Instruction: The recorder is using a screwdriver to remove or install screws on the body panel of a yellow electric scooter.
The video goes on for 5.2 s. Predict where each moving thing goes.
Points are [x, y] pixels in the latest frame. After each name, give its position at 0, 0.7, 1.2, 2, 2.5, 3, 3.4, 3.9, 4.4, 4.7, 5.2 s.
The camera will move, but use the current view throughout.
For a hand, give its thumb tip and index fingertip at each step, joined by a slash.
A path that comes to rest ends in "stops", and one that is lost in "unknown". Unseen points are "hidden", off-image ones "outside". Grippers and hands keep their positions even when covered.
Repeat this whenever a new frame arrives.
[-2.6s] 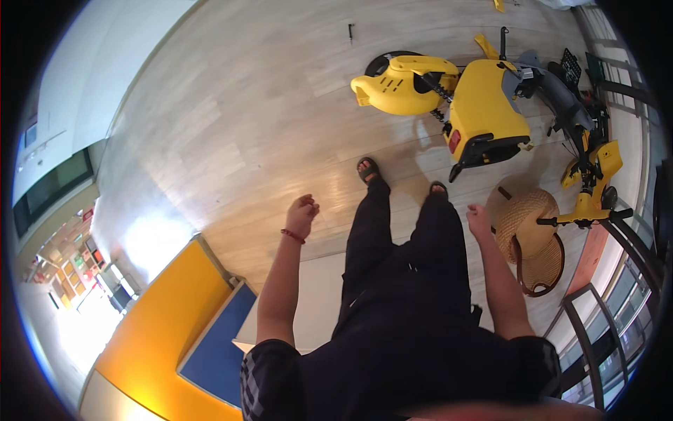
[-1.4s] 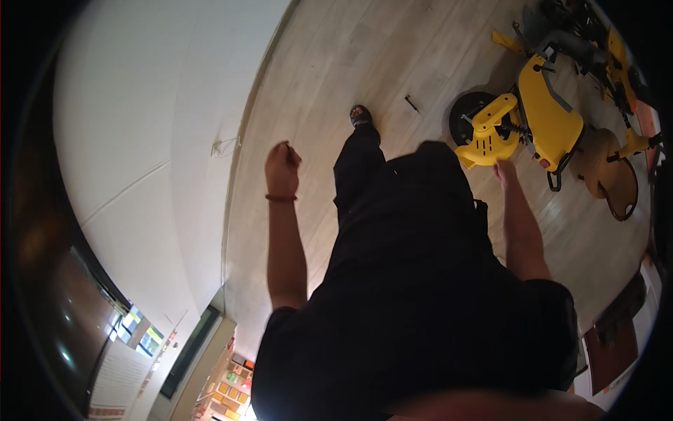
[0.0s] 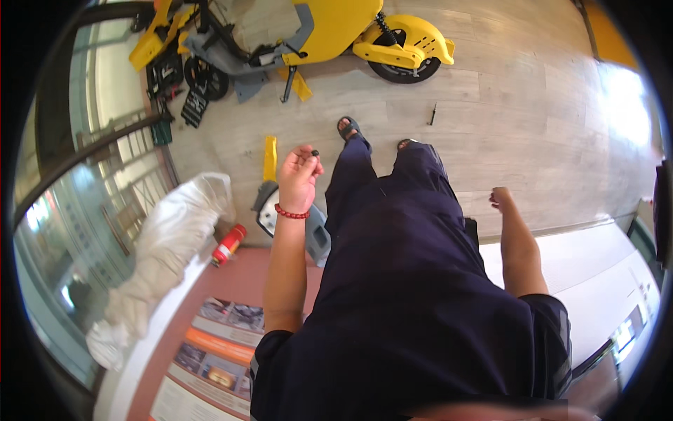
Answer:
black-handled screwdriver: [433, 114] [433, 114] [433, 114] [447, 105] [434, 93] [434, 90] [435, 90] [425, 80] [421, 74] stops
small black screw: [314, 154] [411, 103] [413, 86] [416, 86] [421, 73] [423, 72] [423, 72] [419, 64] [414, 58] stops
left hand: [312, 158]/[311, 149] [409, 97]/[411, 105] [413, 81]/[415, 85] [416, 82]/[417, 86] [420, 67]/[423, 73] [421, 67]/[424, 73] [421, 66]/[424, 72] [418, 60]/[421, 65] stops
right hand: [491, 188]/[489, 189] [451, 164]/[445, 160] [432, 136]/[433, 140] [448, 112]/[451, 112] [435, 101]/[440, 98] [434, 99]/[439, 96] [435, 96]/[439, 94] [424, 84]/[425, 85] [420, 78]/[422, 76] [420, 76]/[422, 74] [415, 79]/[418, 74]

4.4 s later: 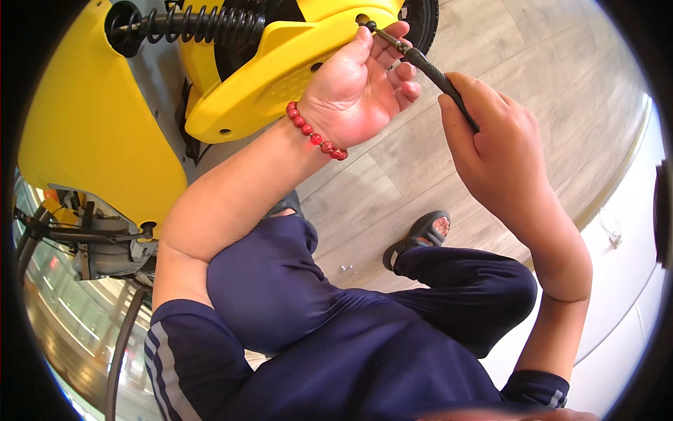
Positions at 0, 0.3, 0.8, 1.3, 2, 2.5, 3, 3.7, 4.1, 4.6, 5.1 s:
black-handled screwdriver: [435, 76] [430, 66] [409, 68] [417, 62] [428, 52] [412, 57] [429, 38] [420, 52] [434, 44] [451, 55] [514, 70]
left hand: [362, 27]/[402, 34] [366, 25]/[404, 32] [379, 34]/[407, 45] [388, 38]/[414, 57] [355, 20]/[359, 13] [356, 13]/[362, 7] [348, 15]/[361, 11] [382, 42]/[391, 25] [357, 8]/[367, 3] [363, 14]/[372, 9] outside
right hand: [448, 103]/[449, 90] [443, 92]/[443, 77] [427, 111]/[425, 84] [456, 101]/[440, 66] [445, 77]/[445, 55] [438, 87]/[438, 61] [445, 50]/[447, 58] [440, 67]/[437, 67] [451, 51]/[430, 45] [486, 75]/[484, 43] [537, 92]/[534, 64]

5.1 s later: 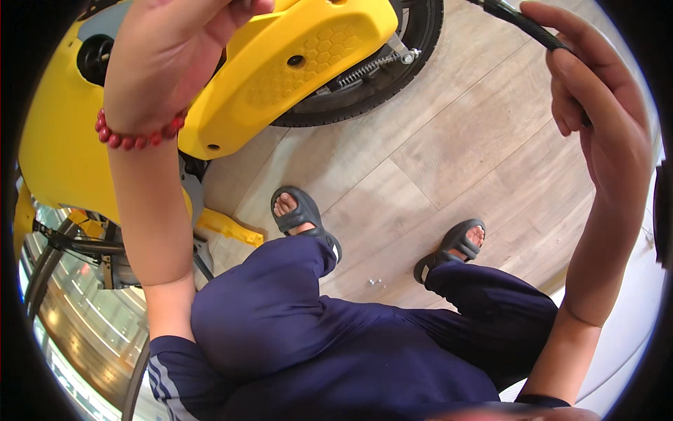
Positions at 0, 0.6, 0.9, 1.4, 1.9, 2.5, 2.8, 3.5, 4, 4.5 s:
black-handled screwdriver: [536, 32] [511, 24] [499, 18] [483, 24] [464, 5] [485, 24] [499, 26] [477, 24] [455, 18] [478, 18]
small black screw: hidden outside outside [280, 6] outside outside [326, 2] outside outside [339, 1]
left hand: outside [222, 20]/outside [245, 11]/outside [260, 14]/outside outside outside [312, 6]/outside outside outside outside
right hand: [570, 58]/[557, 25] [552, 62]/[536, 30] [534, 56]/[516, 24] [509, 54]/[489, 22] [511, 41]/[477, 6] [531, 69]/[506, 36] [549, 80]/[527, 48] [522, 70]/[499, 39] [488, 51]/[464, 25] [523, 60]/[504, 36]

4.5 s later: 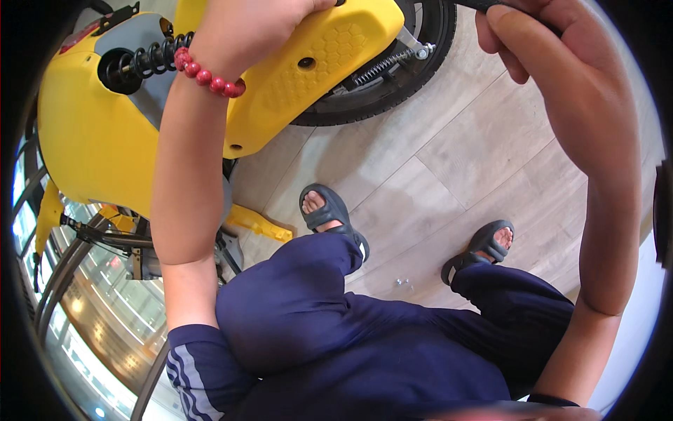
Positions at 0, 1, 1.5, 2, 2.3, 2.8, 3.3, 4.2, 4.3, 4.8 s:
black-handled screwdriver: [475, 3] [494, 5] [483, 7] [427, 15] [407, 18] [409, 12] [469, 11] [364, 98] [359, 93] [362, 93]
small black screw: [340, 2] hidden hidden outside hidden hidden hidden hidden hidden hidden
right hand: [528, 43]/[505, 19] [553, 52]/[535, 27] [540, 47]/[520, 24] [470, 36]/[445, 13] [428, 37]/[407, 11] [457, 40]/[440, 16] [501, 63]/[468, 23] [412, 132]/[373, 101] [409, 129]/[367, 98] [408, 129]/[378, 96]

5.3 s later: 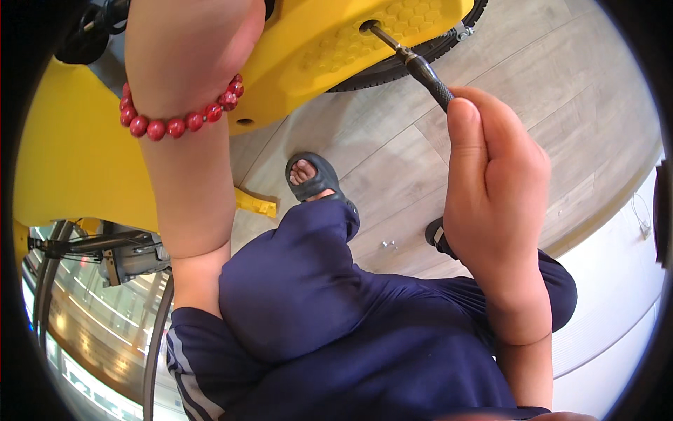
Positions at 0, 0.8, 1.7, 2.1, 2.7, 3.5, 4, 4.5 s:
black-handled screwdriver: [429, 80] [419, 93] [568, 70] [568, 66] [571, 81] [522, 37] [516, 46] [521, 39]
right hand: [446, 109]/[440, 103] [433, 133]/[414, 134] [576, 104]/[545, 83] [579, 91]/[548, 66] [576, 93]/[552, 70] [536, 66]/[530, 48] [534, 74]/[533, 56] [541, 73]/[539, 42]

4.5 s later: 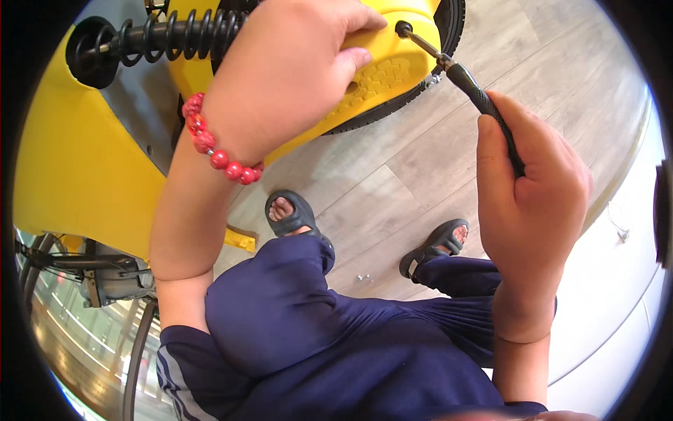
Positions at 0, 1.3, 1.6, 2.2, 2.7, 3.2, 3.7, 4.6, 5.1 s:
black-handled screwdriver: [475, 94] [469, 106] [464, 96] [485, 94] [471, 109] [449, 94] [443, 76] [475, 120] [421, 107]
small black screw: [404, 28] [405, 33] [403, 32] [404, 34] [405, 36] [402, 37] [398, 33] [406, 32] [393, 37]
left hand: [366, 52]/[376, 25] [361, 57]/[376, 32] [361, 58]/[378, 36] [362, 60]/[372, 41] [368, 59]/[378, 38] [367, 62]/[376, 46] unknown
right hand: [490, 122]/[491, 94] [481, 142]/[481, 110] [483, 135]/[482, 103] [485, 124]/[495, 104] [477, 139]/[479, 107] [482, 138]/[467, 95] [482, 123]/[451, 70] [466, 131]/[465, 119] [427, 107]/[420, 106]

